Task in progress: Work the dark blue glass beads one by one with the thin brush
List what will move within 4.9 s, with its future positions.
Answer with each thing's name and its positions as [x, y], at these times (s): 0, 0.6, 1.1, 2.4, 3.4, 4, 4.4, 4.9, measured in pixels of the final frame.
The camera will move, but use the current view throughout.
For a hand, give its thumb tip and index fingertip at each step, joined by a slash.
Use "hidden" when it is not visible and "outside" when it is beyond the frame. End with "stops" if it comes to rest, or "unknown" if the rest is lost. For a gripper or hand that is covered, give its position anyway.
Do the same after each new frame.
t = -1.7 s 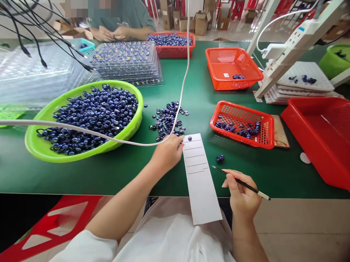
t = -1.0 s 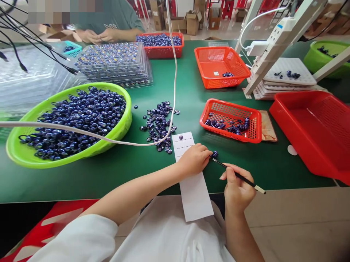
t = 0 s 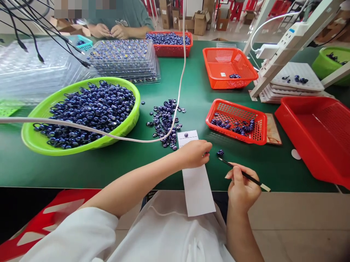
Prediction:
thin black brush with cream end: [244, 174] [224, 167] [223, 168] [237, 172] [223, 167] [231, 172] stops
dark blue glass bead: [207, 154] hidden hidden [203, 161] hidden [203, 161] stops
left hand: [207, 155]/[206, 156] [188, 169]/[197, 168] [190, 171]/[198, 168] [208, 166]/[206, 161] [201, 165]/[210, 158] [204, 166]/[207, 159] stops
right hand: [237, 167]/[237, 167] [212, 164]/[214, 166] [212, 164]/[214, 166] [232, 166]/[233, 169] [219, 166]/[220, 166] [222, 167]/[223, 168] [220, 167]/[221, 166] [219, 167]/[220, 167]

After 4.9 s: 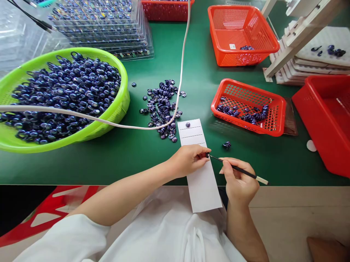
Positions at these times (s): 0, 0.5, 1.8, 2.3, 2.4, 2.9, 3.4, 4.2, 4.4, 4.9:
thin black brush with cream end: [239, 170] [239, 170] [239, 172] [237, 171] [237, 171] [243, 173] [264, 174] [261, 174] stops
left hand: [208, 159]/[212, 153] [208, 159]/[211, 153] [207, 160]/[212, 154] [207, 160]/[211, 155] [207, 161]/[211, 155] [201, 155]/[207, 149] [204, 140]/[212, 127] [218, 145]/[222, 144] [211, 143]/[218, 143] [214, 147]/[218, 149]
right hand: [226, 162]/[227, 162] [225, 162]/[227, 162] [224, 165]/[228, 164] [222, 164]/[224, 163] [223, 164]/[225, 163] [229, 167]/[233, 165] [253, 164]/[255, 166] [251, 164]/[252, 166] [250, 163]/[252, 165] [248, 162]/[250, 164]

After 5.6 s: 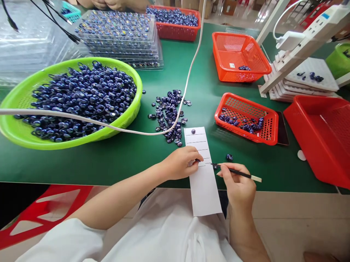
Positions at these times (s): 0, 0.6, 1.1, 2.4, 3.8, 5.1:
left hand: [195, 162]/[203, 163] [196, 168]/[201, 170] [195, 168]/[201, 169] [211, 165]/[210, 158] stops
right hand: [223, 166]/[224, 165] [219, 165]/[220, 166] [219, 164]/[220, 166] [230, 167]/[231, 168] [225, 166]/[227, 166] [222, 169]/[225, 167]

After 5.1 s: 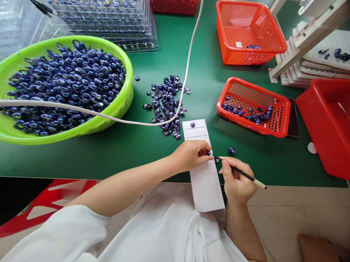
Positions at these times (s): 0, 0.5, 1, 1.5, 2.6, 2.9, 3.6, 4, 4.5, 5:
thin black brush with cream end: [238, 170] [239, 172] [236, 169] [237, 170] [258, 172] [256, 169] [232, 161] [232, 164] [233, 164] [239, 165]
left hand: [211, 159]/[211, 152] [209, 157]/[211, 152] [208, 157]/[211, 152] [209, 158]/[211, 153] [220, 161]/[213, 162] [209, 152]/[210, 152] [196, 167]/[201, 163] [196, 166]/[200, 164] stops
right hand: [224, 163]/[227, 162] [224, 164]/[228, 162] [222, 162]/[224, 161] [222, 162]/[224, 161] [248, 162]/[249, 163] [246, 161]/[247, 162] [218, 158]/[219, 159] [219, 159]/[220, 160] [220, 159]/[221, 160] [225, 161]/[225, 162]

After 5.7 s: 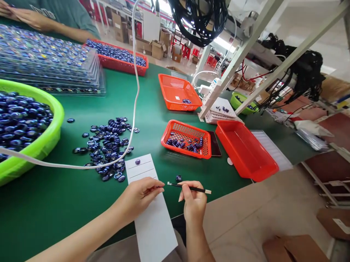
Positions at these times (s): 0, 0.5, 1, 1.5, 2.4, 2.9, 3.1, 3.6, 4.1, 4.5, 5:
thin black brush with cream end: [190, 188] [187, 191] [184, 192] [184, 193] [181, 199] [182, 196] [181, 198] [177, 197] [181, 194] [182, 194] [201, 190]
left hand: [161, 188]/[165, 187] [157, 192]/[162, 179] [157, 192]/[163, 178] [157, 192]/[163, 179] [157, 192]/[163, 177] [156, 193]/[164, 176] [156, 193]/[163, 175] [157, 192]/[161, 174] [156, 193]/[163, 176] [156, 193]/[163, 176] [119, 173]/[132, 162]
right hand: [186, 184]/[185, 186] [179, 187]/[180, 187] [174, 190]/[175, 189] [174, 190]/[174, 188] [172, 197]/[169, 193] [172, 195]/[171, 191] [171, 197]/[168, 193] [171, 198]/[168, 196] [172, 193]/[171, 188] [172, 192]/[172, 189] [197, 183]/[198, 186]

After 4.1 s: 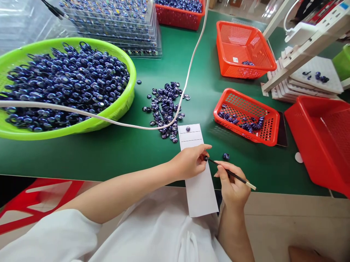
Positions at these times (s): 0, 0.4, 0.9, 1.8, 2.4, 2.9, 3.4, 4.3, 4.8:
thin black brush with cream end: [231, 173] [232, 173] [257, 178] [259, 180] [257, 179] [226, 168] [223, 166] [224, 167] [229, 169]
dark blue glass bead: hidden hidden [227, 156] [219, 155] hidden hidden hidden hidden hidden
left hand: [203, 162]/[212, 149] [203, 162]/[212, 149] [175, 134]/[185, 127] [216, 157]/[219, 154] [215, 157]/[219, 155] [191, 160]/[194, 159] [184, 168]/[195, 167] [185, 168]/[195, 167] [187, 166]/[196, 163]
right hand: [220, 168]/[220, 164] [220, 167]/[220, 164] [254, 170]/[253, 173] [256, 172]/[254, 173] [252, 171]/[252, 172] [215, 165]/[215, 165] [211, 163]/[212, 164] [211, 163]/[212, 165] [216, 165]/[217, 165]

